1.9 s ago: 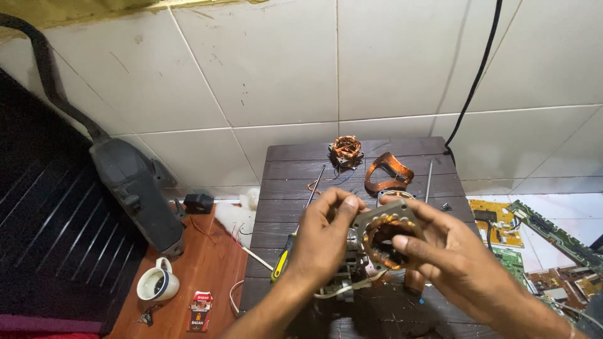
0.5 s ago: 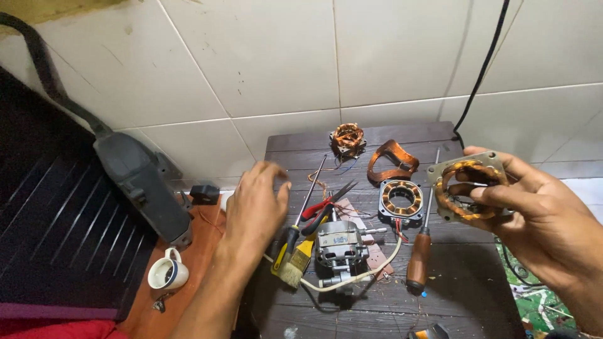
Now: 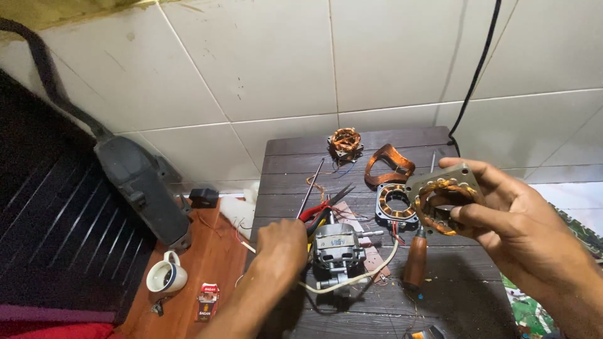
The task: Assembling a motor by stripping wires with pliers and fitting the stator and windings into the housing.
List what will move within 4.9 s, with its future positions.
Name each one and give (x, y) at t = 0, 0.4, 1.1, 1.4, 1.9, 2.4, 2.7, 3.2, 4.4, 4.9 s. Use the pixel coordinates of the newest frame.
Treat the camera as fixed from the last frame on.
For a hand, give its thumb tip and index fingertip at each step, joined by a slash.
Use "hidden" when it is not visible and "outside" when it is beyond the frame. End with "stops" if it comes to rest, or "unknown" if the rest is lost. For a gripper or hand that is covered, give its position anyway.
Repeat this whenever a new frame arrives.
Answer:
square metal stator with copper windings: (447, 201) (442, 203) (441, 208) (437, 220) (429, 208) (396, 189) (431, 206) (445, 201) (434, 210) (434, 212)
red-handled needle-nose pliers: (325, 209) (325, 209) (314, 184) (361, 224) (348, 207) (327, 222) (374, 233) (384, 227) hidden (382, 232)
left hand: (293, 245)/(298, 242) (300, 215)/(294, 214) (303, 184)/(300, 200) (378, 217)/(376, 236) (395, 215)/(381, 196) (375, 205)/(366, 217) (409, 238)/(401, 232) (396, 243)/(382, 250) (374, 253)/(377, 230) (394, 252)/(379, 253)
right hand: (452, 214)/(438, 165) (453, 216)/(435, 170) (453, 228)/(423, 178) (442, 228)/(415, 193) (419, 210)/(412, 184) (417, 202)/(394, 167) (450, 170)/(412, 170) (464, 169)/(433, 164) (448, 177)/(414, 172) (443, 182)/(417, 178)

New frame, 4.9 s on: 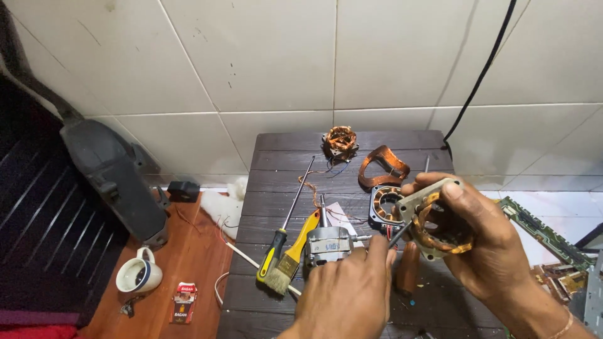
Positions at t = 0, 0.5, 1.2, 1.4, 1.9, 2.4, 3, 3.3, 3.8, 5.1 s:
square metal stator with copper windings: (437, 218) (432, 217) (432, 216) (433, 213) (438, 227) (441, 220) (430, 227) (425, 225) (433, 227) (423, 229)
red-handled needle-nose pliers: (393, 241) (389, 233) (390, 231) (392, 229) (366, 217) (397, 239) (394, 238) (391, 235) hidden (387, 230)
left hand: (395, 259)/(378, 259) (389, 247)/(377, 258) (392, 246)/(382, 252) (393, 244)/(381, 249) (366, 232)/(354, 232) (387, 266)/(377, 258) (367, 272)/(372, 235) (361, 269)/(372, 232) (308, 218)/(321, 207) (388, 249)/(373, 258)
right hand: (450, 188)/(420, 182) (445, 185)/(419, 182) (446, 184)/(421, 178) (448, 181)/(424, 176) (451, 191)/(410, 185) (454, 185)/(417, 181) (433, 190)/(409, 193) (426, 188)/(406, 195) (433, 189)/(403, 194) (434, 196)/(403, 193)

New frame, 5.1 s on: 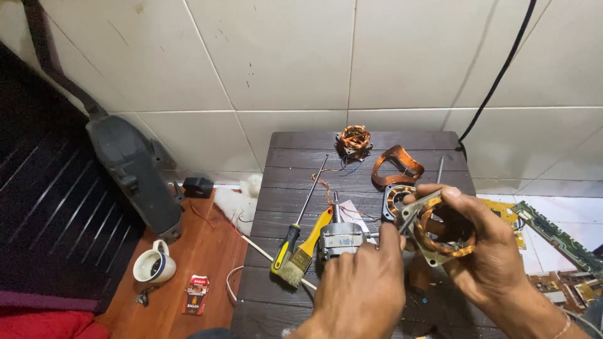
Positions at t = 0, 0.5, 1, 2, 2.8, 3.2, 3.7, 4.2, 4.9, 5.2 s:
square metal stator with copper windings: (439, 227) (440, 228) (437, 231) (442, 230) (452, 230) (454, 226) (450, 228) (449, 228) (448, 230) (446, 233)
red-handled needle-nose pliers: (403, 227) (403, 238) (402, 242) (405, 238) (381, 224) (392, 247) (389, 246) (391, 241) stops
left hand: (405, 245)/(389, 254) (400, 258)/(387, 259) (386, 272)/(383, 264) (380, 270)/(386, 256) (378, 236)/(365, 244) (400, 249)/(395, 256) (400, 248)/(381, 253) stops
right hand: (451, 194)/(419, 192) (450, 196)/(419, 193) (443, 203)/(412, 199) (444, 199)/(414, 197) (452, 196)/(415, 199) (458, 192)/(420, 193) (450, 196)/(416, 195) (451, 196)/(417, 196) (448, 198)/(415, 199) (444, 203)/(412, 204)

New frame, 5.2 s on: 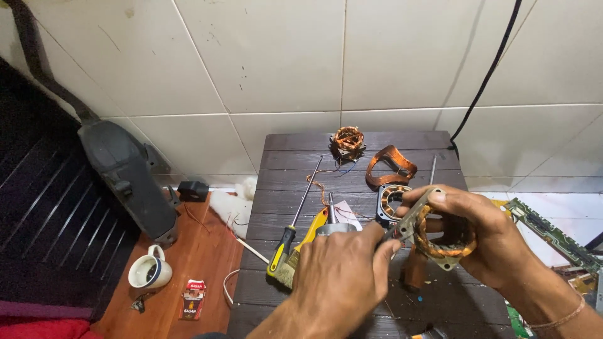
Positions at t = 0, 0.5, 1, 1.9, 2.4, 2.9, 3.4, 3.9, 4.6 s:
left hand: (395, 244)/(373, 250) (394, 248)/(377, 254) (397, 255)/(377, 261) (395, 253)/(376, 259) (393, 252)/(375, 258) (389, 243)/(370, 249) (389, 241)/(373, 248) (387, 239)/(371, 250) (395, 246)/(378, 253)
right hand: (437, 199)/(405, 201) (436, 204)/(405, 201) (444, 195)/(408, 197) (440, 198)/(405, 200) (438, 196)/(405, 195) (437, 192)/(406, 193) (436, 192)/(407, 193) (437, 196)/(405, 195) (448, 186)/(418, 186)

